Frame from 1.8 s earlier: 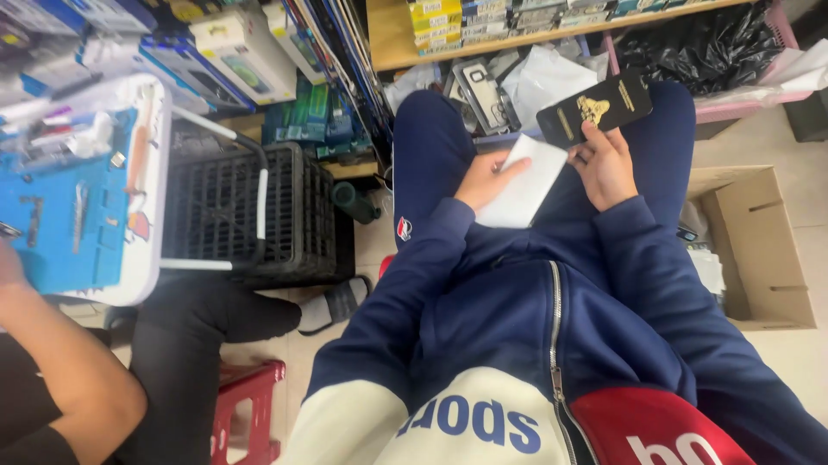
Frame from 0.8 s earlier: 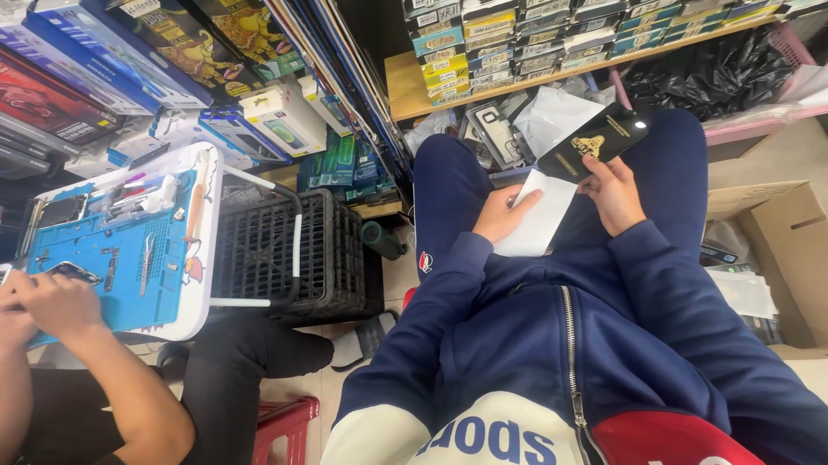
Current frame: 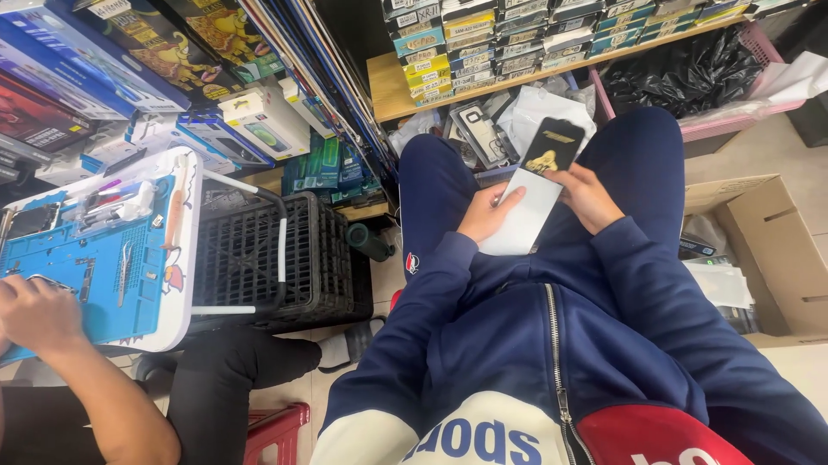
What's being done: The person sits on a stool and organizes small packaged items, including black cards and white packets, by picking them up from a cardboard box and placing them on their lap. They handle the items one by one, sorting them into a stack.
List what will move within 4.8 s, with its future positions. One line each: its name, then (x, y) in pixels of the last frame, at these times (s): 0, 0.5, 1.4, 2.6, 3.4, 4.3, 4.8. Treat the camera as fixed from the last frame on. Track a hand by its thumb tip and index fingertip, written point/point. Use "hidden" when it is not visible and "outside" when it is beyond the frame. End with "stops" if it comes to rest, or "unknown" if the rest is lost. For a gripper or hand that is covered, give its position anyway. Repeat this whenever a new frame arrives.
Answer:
single white paper sleeve: (520, 213) (521, 216) (533, 198) (763, 293) (716, 289) hidden hidden
stack of white sleeves: (718, 284) (718, 284) (718, 284) (718, 284) (718, 284) (710, 277) (726, 269)
left hand: (527, 189)/(528, 188) (534, 193)/(534, 190) (524, 175)/(525, 174) (563, 219)/(565, 232) (572, 217)/(579, 216) (561, 228)/(571, 228) (572, 222)/(574, 228)
right hand: (544, 168)/(538, 166) (551, 170)/(562, 134) (543, 159)/(536, 145) (825, 302)/(815, 303) (717, 276)/(753, 284) (724, 260)/(748, 282) (732, 274)/(752, 285)

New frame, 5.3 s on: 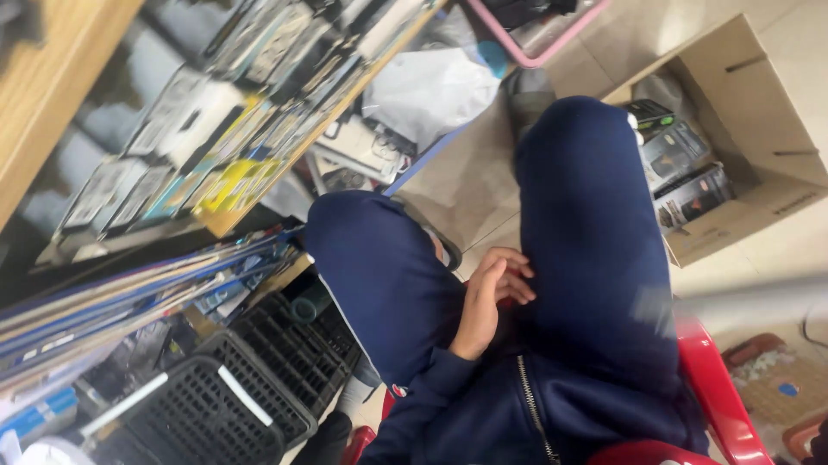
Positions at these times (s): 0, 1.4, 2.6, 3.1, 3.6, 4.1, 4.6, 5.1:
stack of white sleeves: (731, 304) (496, 304) (402, 238) (317, 254) (312, 249) (317, 251) (310, 245) (321, 240)
Super Glass screen protector box: (649, 115) (649, 115) (671, 117) (484, 248) (456, 244) (463, 252) (458, 262) (463, 257)
left hand: (500, 260)/(524, 262) (479, 276)/(488, 246) (340, 218)/(353, 167) (276, 258)/(252, 215) (265, 263)/(238, 237) (273, 261)/(245, 239) (274, 248)/(243, 215) (294, 232)/(266, 192)
right hand: (748, 243)/(753, 203) (630, 167)/(598, 155) (705, 119)/outside (441, 205)/(413, 179) (440, 293)/(396, 191) (458, 311)/(399, 214) (452, 317)/(395, 223) (460, 313)/(399, 222)

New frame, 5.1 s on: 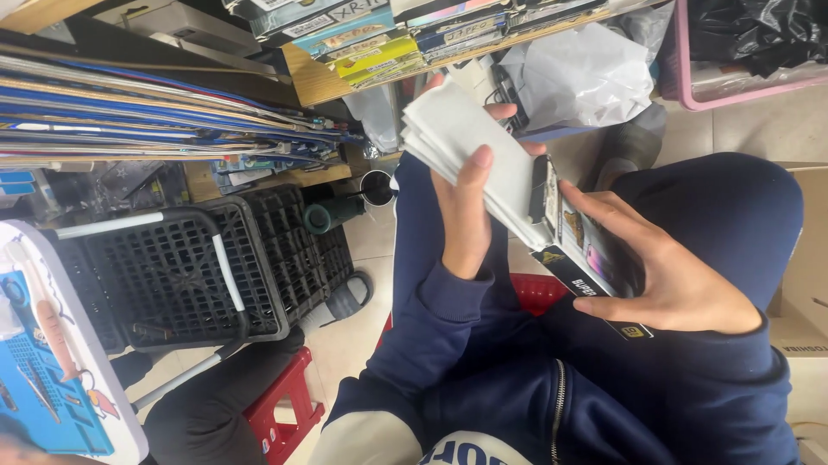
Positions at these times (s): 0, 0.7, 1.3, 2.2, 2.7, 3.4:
stack of white sleeves: (479, 164) (552, 152) hidden hidden hidden hidden
Super Glass screen protector box: (591, 254) (617, 246) (630, 233) (647, 233) (635, 230) (642, 252)
left hand: (487, 143)/(442, 81) (571, 167)/(552, 109) (574, 176)/(593, 145) (614, 200)/(626, 140) (566, 167)/(572, 134) (576, 163)/(590, 153)
right hand: (575, 306)/(564, 189) (597, 272)/(591, 163) (613, 250)/(609, 144) (650, 215)/(603, 177) (657, 213)/(597, 184) (684, 207)/(598, 201)

